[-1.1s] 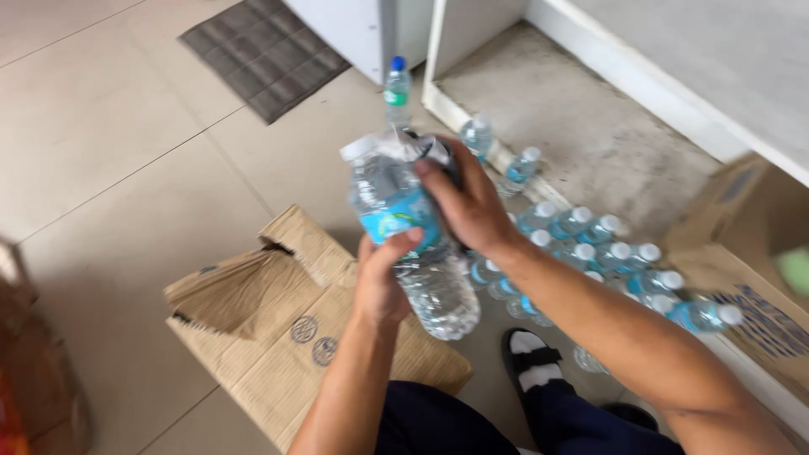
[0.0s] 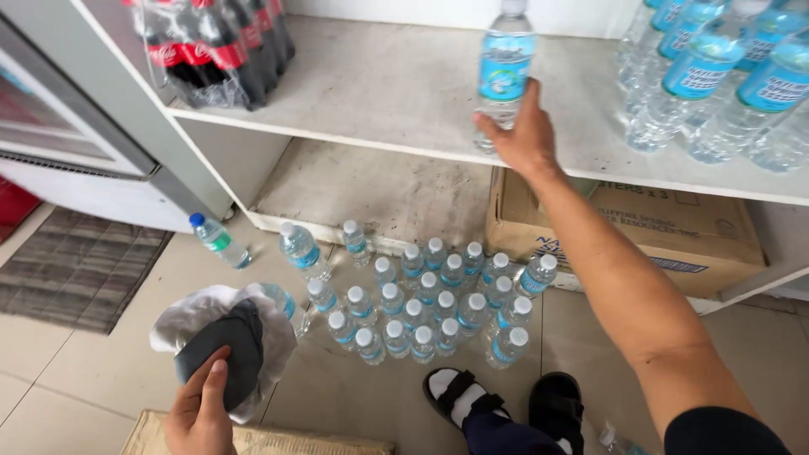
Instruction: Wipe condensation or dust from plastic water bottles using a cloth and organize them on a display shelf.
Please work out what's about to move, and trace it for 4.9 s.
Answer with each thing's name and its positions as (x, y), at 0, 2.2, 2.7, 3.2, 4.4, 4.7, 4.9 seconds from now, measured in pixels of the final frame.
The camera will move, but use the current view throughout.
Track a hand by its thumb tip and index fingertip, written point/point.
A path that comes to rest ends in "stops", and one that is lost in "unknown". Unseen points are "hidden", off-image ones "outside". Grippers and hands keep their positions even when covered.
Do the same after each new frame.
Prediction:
large clear water bottle with blue label: (504, 73) (594, 15) (602, 14) (602, 14) hidden hidden hidden
gray and white cloth: (225, 348) hidden hidden (265, 380) (204, 374) (198, 377) (209, 373)
right hand: (476, 117)/(513, 82) (566, 60)/(597, 46) (540, 75)/(573, 43) (552, 72)/(580, 53) (348, 277)/(347, 253) (459, 255)/(465, 234) (544, 270)/(555, 252)

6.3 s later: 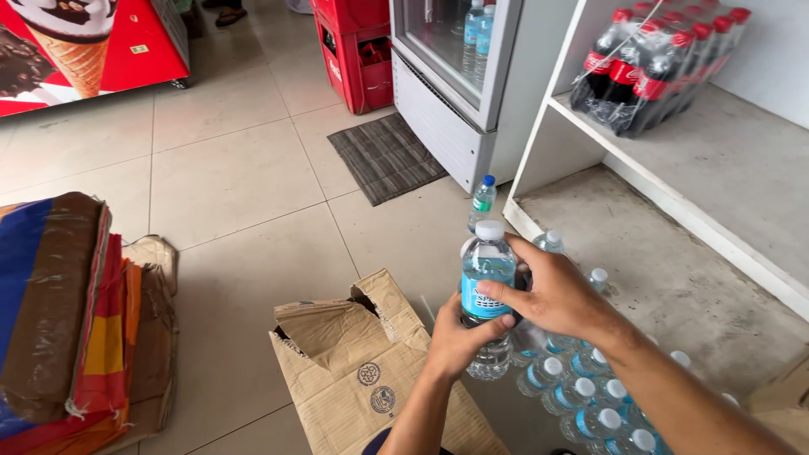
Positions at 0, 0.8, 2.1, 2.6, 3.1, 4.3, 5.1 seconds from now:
gray and white cloth: (521, 310) (506, 265) (457, 329) (478, 273) (471, 288) (475, 281) (478, 324)
small clear water bottle with blue label: (488, 301) (457, 293) (437, 278) (486, 310) (464, 295) (481, 302) (458, 287)
left hand: (506, 323)/(495, 294) (440, 278)/(471, 286) (411, 271)/(453, 274) (458, 284)/(491, 281) (434, 280)/(470, 273) (436, 272)/(483, 276) (431, 281)/(475, 284)
right hand: (487, 292)/(487, 255) (505, 294)/(497, 238) (449, 360)/(443, 310) (465, 305)/(471, 253) (458, 306)/(465, 254) (460, 310)/(462, 252) (471, 337)/(472, 297)

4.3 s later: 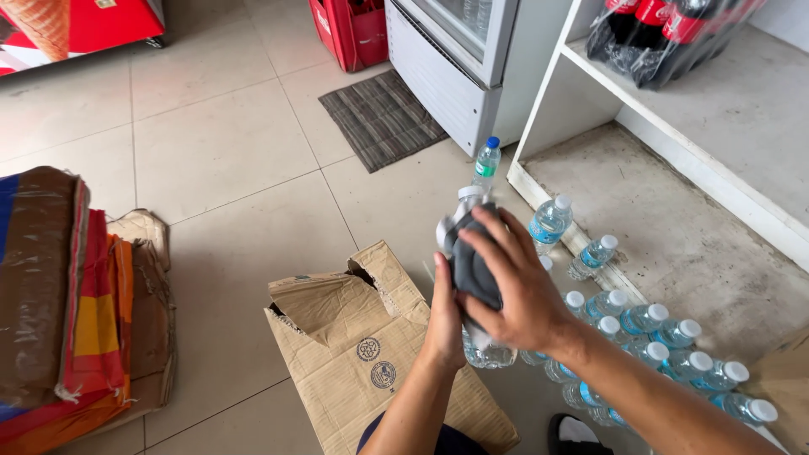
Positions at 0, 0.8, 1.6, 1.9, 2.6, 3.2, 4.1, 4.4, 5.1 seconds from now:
gray and white cloth: (474, 263) (477, 308) (452, 305) (452, 310) (455, 309) (475, 293) (482, 289) (472, 314) (471, 314)
small clear water bottle with blue label: (480, 281) (459, 267) (442, 259) (448, 259) (439, 260) (471, 280) (479, 281) (466, 255) (457, 258)
left hand: (431, 252)/(483, 254) (426, 261)/(474, 264) (400, 255)/(453, 259) (405, 257)/(452, 259) (393, 250)/(450, 250) (422, 254)/(475, 251) (431, 255)/(494, 260) (418, 248)/(482, 253) (415, 249)/(468, 251)
right hand: (457, 294)/(459, 231) (469, 322)/(470, 279) (445, 326)/(432, 282) (448, 325)/(439, 294) (451, 349)/(423, 287) (463, 331)/(441, 279) (470, 325)/(457, 273) (458, 343)/(447, 298) (458, 342)/(440, 290)

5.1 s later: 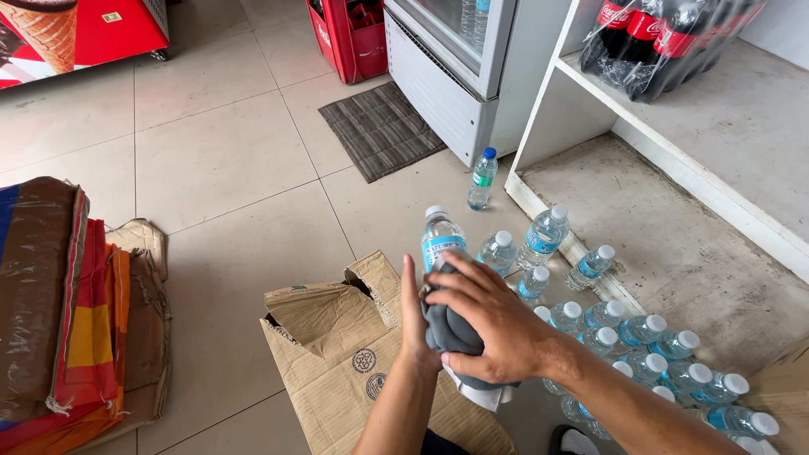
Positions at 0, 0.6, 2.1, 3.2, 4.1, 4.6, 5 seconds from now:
gray and white cloth: (460, 329) (490, 258) (452, 289) (465, 294) (469, 292) (459, 311) (456, 313)
small clear water bottle with blue label: (447, 272) (476, 288) (449, 281) (466, 292) (470, 296) (455, 271) (454, 278)
left hand: (406, 263)/(459, 264) (434, 270)/(473, 255) (400, 258)/(459, 256) (416, 269)/(483, 267) (428, 268)/(485, 269) (415, 269)/(466, 260) (410, 267)/(461, 254)
right hand: (447, 356)/(430, 304) (471, 259)/(494, 214) (440, 312)/(432, 252) (453, 319)/(452, 256) (457, 316)/(459, 254) (447, 336)/(440, 278) (442, 347)/(438, 280)

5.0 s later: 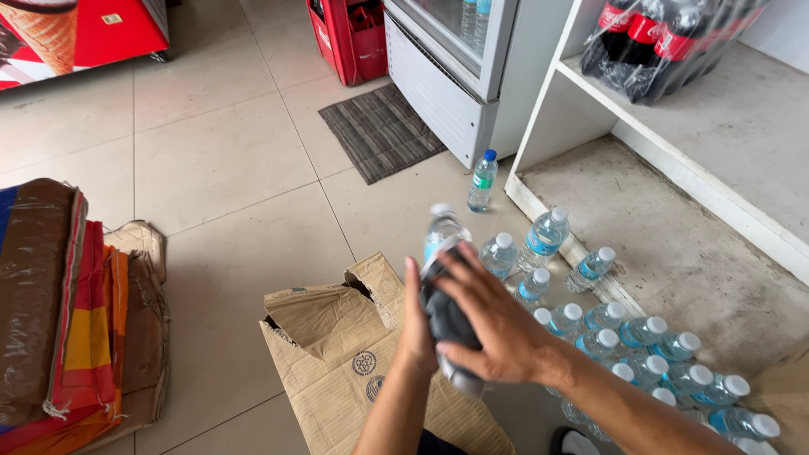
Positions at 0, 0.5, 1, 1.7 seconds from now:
gray and white cloth: (453, 313) (462, 284) (448, 329) (439, 331)
left hand: (407, 266)/(458, 254) (409, 250)/(454, 257) (401, 261)/(458, 262) (386, 265)/(449, 266)
right hand: (438, 347)/(434, 280) (439, 284)/(451, 229) (438, 344)/(434, 312) (435, 354)/(434, 310)

